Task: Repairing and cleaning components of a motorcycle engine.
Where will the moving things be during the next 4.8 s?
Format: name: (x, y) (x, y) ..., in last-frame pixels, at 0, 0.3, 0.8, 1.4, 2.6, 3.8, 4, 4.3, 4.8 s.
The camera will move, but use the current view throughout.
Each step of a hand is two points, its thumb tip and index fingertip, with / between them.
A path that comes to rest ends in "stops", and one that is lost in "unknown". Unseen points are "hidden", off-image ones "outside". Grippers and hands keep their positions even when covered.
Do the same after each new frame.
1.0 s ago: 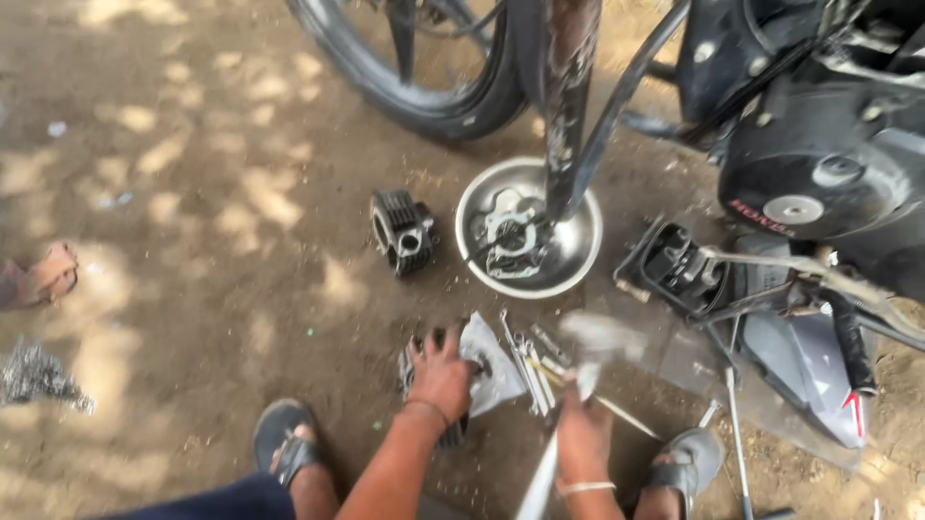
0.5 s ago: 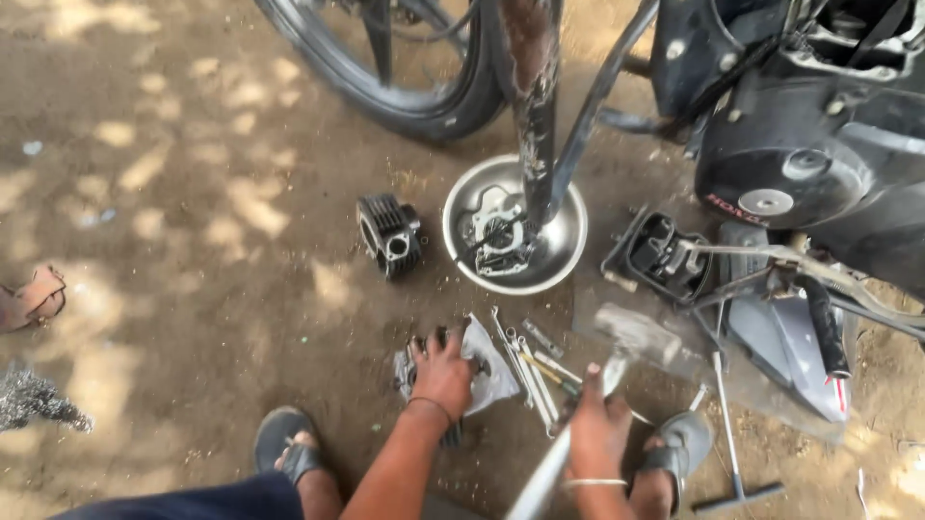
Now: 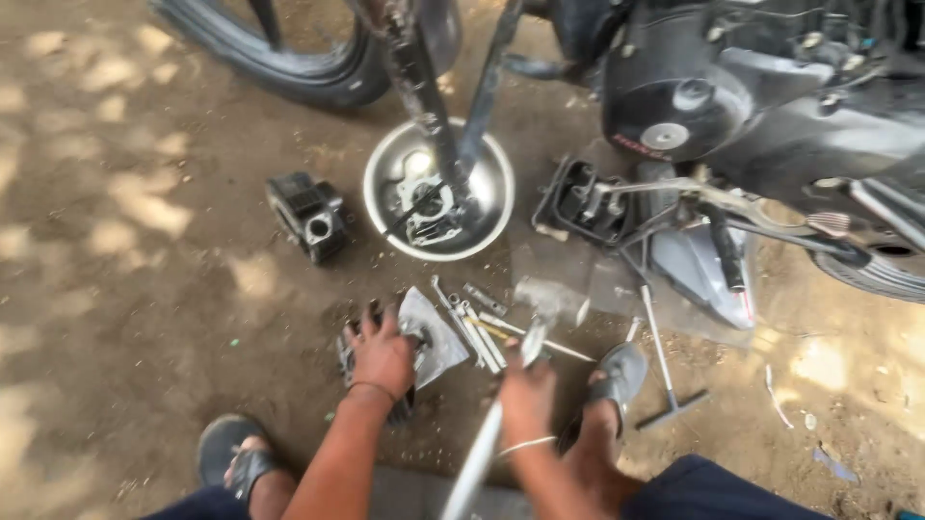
metal-handled hammer: (530, 351) (496, 364) (482, 361) (497, 364) (477, 410) (460, 385) (471, 376) (467, 393) (476, 383)
black engine cylinder head: (376, 370) (387, 369) (385, 370) (375, 381) (384, 374) (389, 375) stops
left hand: (410, 368)/(423, 353) (409, 369)/(422, 352) (411, 368)/(418, 356) (405, 371)/(417, 357) (369, 356)/(383, 337) (413, 370)/(412, 357) (416, 371)/(413, 355) stops
right hand: (503, 364)/(503, 375) (479, 371)/(484, 379) (466, 378)/(476, 385) (476, 372)/(484, 386) (471, 427)/(479, 421) (448, 402)/(459, 414) (460, 397)/(477, 399) (454, 411)/(469, 412) (462, 400)/(475, 404)

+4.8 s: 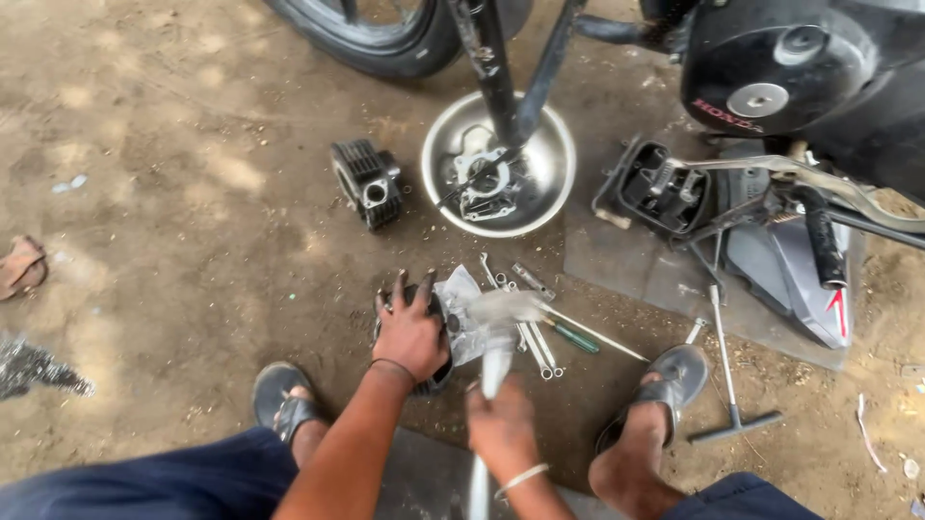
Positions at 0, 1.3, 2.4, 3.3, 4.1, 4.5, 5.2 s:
metal-handled hammer: (496, 364) (511, 348) (533, 340) (508, 348) (483, 357) (503, 350) (514, 360)
left hand: (440, 341)/(434, 329) (456, 342)/(446, 320) (447, 338)/(443, 320) (445, 329)/(438, 316) (443, 322)/(437, 311) (446, 335)/(438, 306) (443, 319)/(429, 291)
right hand: (479, 379)/(493, 386) (486, 363)/(492, 375) (502, 367)/(510, 372) (491, 376)/(512, 366) (476, 388)/(498, 380) (480, 379)/(503, 366) (502, 388)/(514, 391)

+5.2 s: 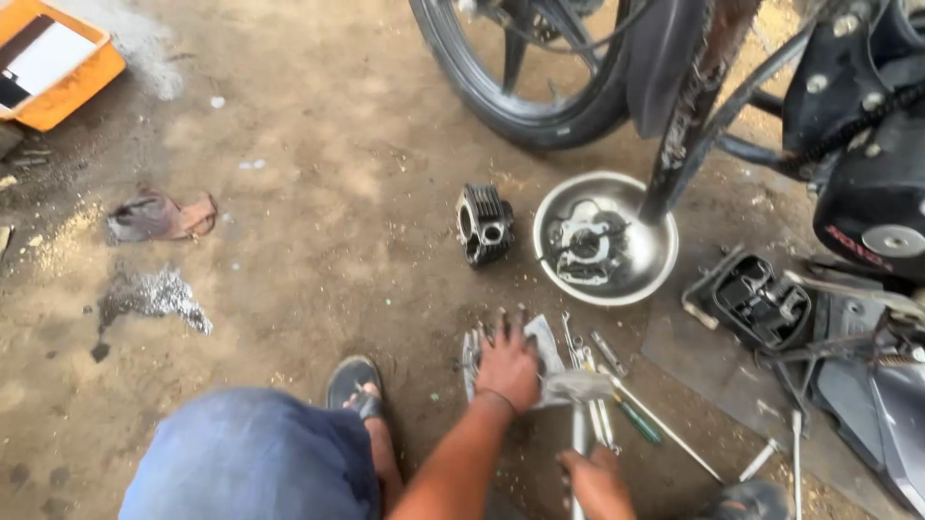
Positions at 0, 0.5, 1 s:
metal-handled hammer: (580, 430) (587, 414) (577, 429)
left hand: (533, 370)/(524, 340) (528, 366)/(523, 332) (537, 388)/(527, 337)

